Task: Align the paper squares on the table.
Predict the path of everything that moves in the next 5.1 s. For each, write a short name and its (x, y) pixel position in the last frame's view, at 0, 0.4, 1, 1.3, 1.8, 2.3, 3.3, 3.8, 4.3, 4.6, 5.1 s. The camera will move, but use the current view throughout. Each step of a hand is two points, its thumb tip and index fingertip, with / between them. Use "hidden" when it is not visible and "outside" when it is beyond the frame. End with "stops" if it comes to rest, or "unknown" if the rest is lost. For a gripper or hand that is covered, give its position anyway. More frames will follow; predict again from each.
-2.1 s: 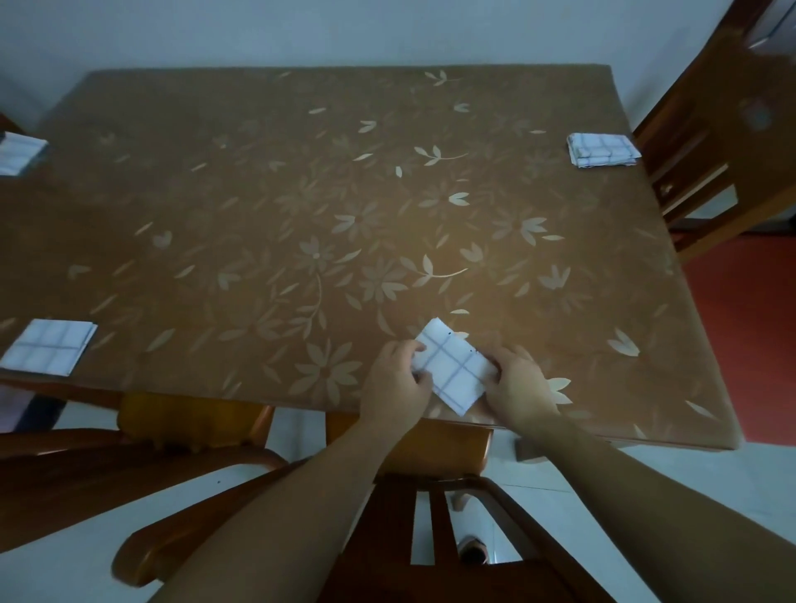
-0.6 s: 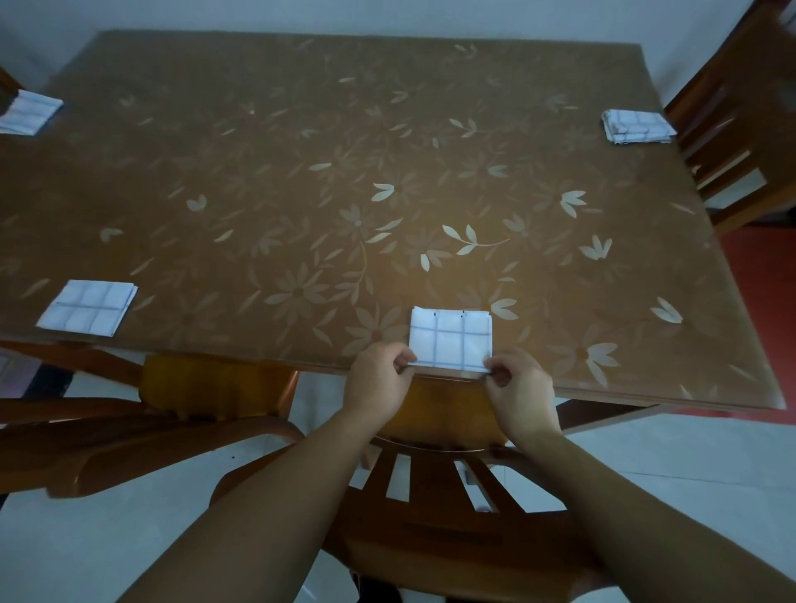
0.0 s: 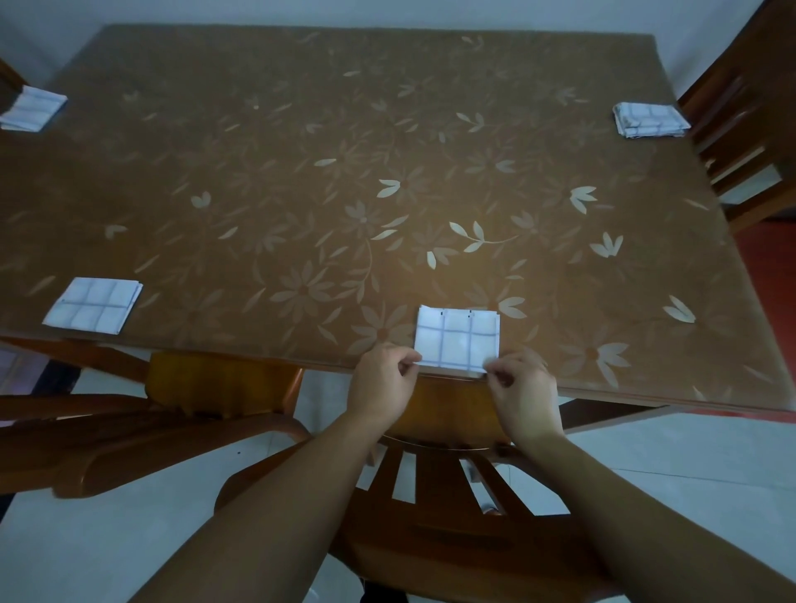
left hand: (412, 360)/(416, 349) (415, 363)/(417, 349) (409, 347)/(410, 318) (445, 365)/(445, 323) (777, 567)/(725, 484) outside outside (780, 87)/(735, 79) outside/(766, 59) (751, 77)/(711, 86) (709, 112)/(682, 124)
right hand: (495, 373)/(486, 365) (495, 373)/(488, 364) (520, 354)/(523, 329) (580, 389)/(591, 349) outside outside outside outside/(788, 34) outside/(758, 3) (746, 28)/(707, 21) (670, 77)/(648, 85)

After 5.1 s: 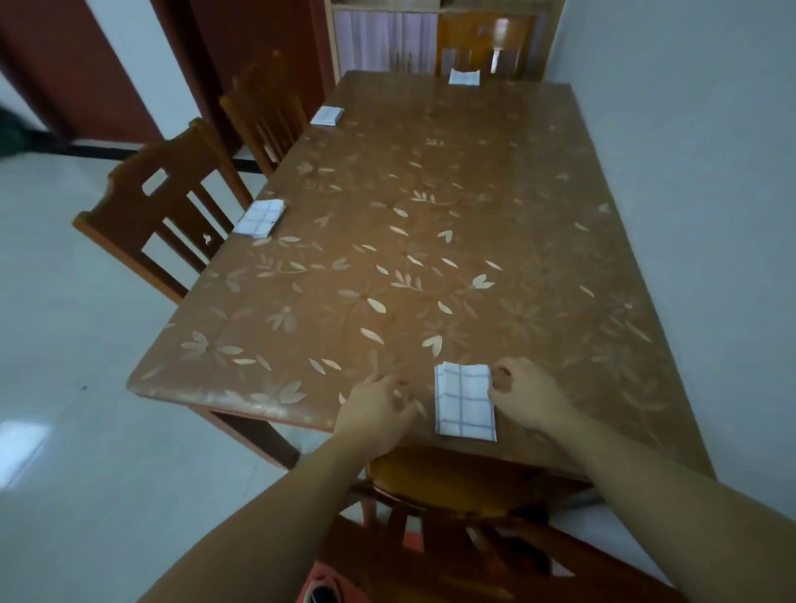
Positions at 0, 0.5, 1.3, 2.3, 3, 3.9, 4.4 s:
folded white checked square: (465, 400) (461, 411) (475, 396) (451, 402) (457, 409) stops
left hand: (414, 400)/(411, 382) (429, 412)/(428, 396) (439, 404)/(425, 393) (418, 414)/(411, 403) (419, 423)/(417, 406) (421, 426)/(424, 416) (415, 427)/(419, 417)
right hand: (490, 387)/(493, 377) (483, 391)/(480, 376) (497, 422)/(506, 408) (482, 421)/(487, 408) (486, 438)/(486, 426) (488, 440)/(486, 430) (485, 445)/(483, 436)

